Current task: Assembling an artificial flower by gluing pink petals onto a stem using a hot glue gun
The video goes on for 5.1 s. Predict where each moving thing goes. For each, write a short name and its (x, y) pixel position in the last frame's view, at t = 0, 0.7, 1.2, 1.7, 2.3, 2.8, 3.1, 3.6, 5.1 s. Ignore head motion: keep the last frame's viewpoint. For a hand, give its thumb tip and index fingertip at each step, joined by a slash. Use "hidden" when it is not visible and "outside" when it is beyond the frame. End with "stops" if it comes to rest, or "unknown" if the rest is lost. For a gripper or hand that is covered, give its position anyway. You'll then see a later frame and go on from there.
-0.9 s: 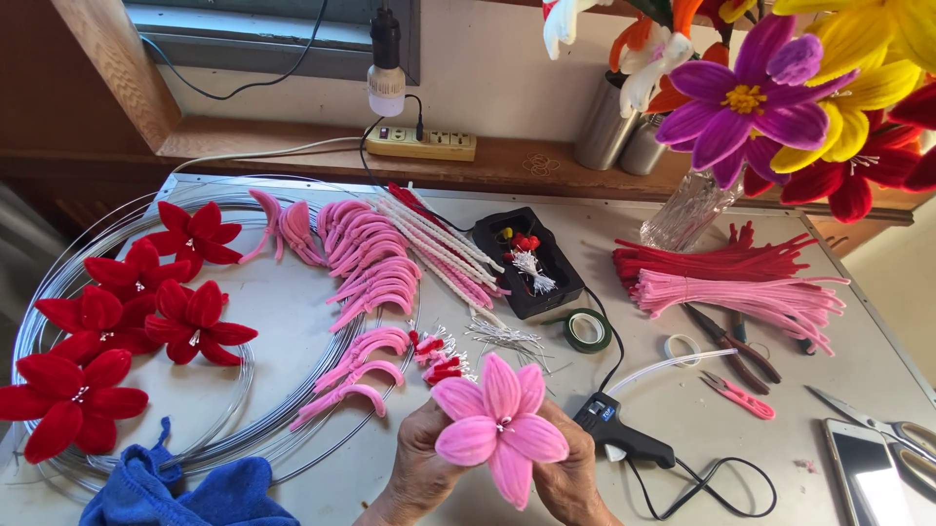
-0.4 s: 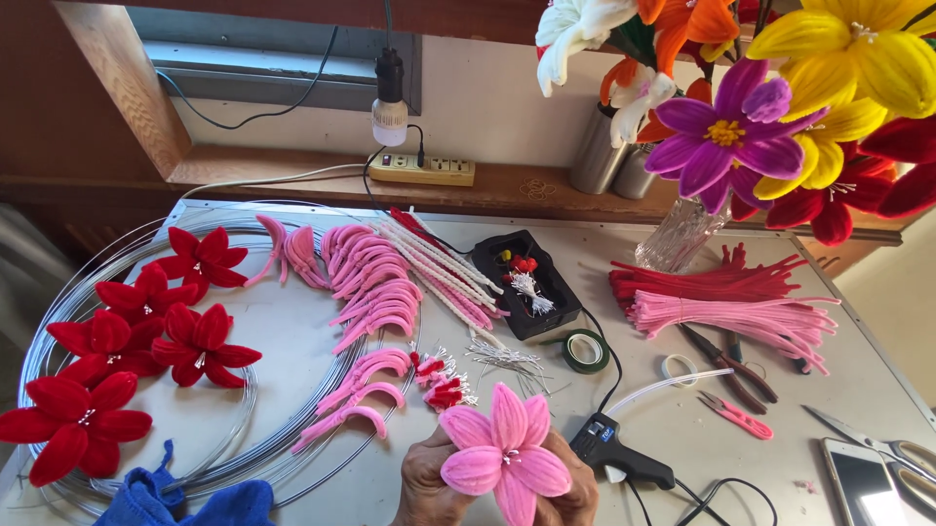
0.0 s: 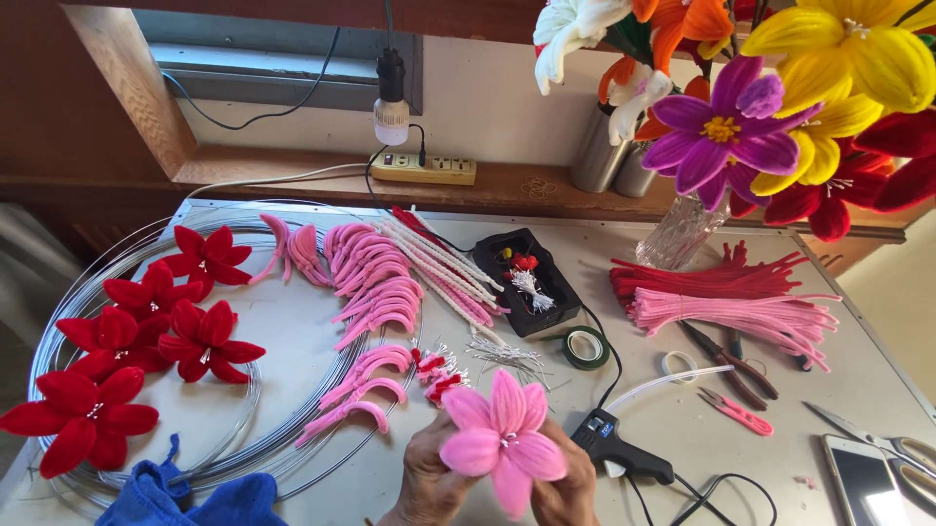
pink pipe-cleaner flower: (506, 441) (519, 515) (523, 507) (505, 473) (521, 515) (497, 473) (509, 485) (473, 443) (463, 427)
left hand: (495, 453)/(495, 438) (505, 512)/(506, 511) (509, 502)/(501, 501) (502, 481)/(491, 460) (522, 514)/(515, 508) (510, 459)/(499, 444) (522, 470)/(512, 468) (492, 445)/(479, 437) (485, 430)/(468, 404)
right hand: (519, 467)/(506, 448) (547, 464)/(555, 481) (550, 430)/(526, 446) (548, 462)/(535, 467) (540, 472)/(553, 482) (549, 441)/(528, 439) (537, 440)/(538, 446) (511, 478)/(510, 473) (492, 468)/(502, 452)

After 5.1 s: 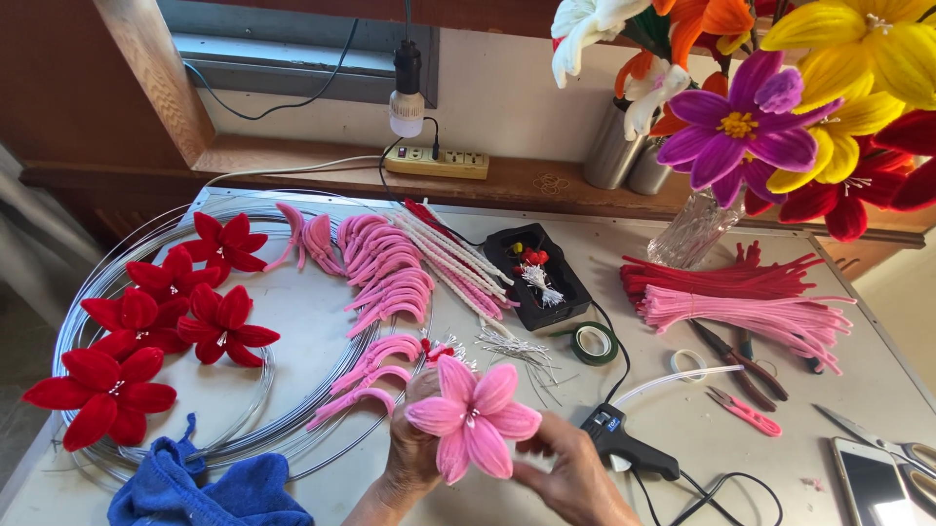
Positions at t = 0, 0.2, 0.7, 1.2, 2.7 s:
pink pipe-cleaner flower: (472, 418) (493, 444) (501, 444) (504, 463) (497, 404)
left hand: (494, 421)/(479, 394) (507, 430)/(494, 397) (493, 424)/(498, 415) (514, 464)/(507, 444) (496, 435)/(497, 445)
right hand: (500, 459)/(510, 444) (512, 444)/(512, 394) (556, 411)/(536, 403) (545, 433)/(548, 443) (514, 439)/(498, 457)

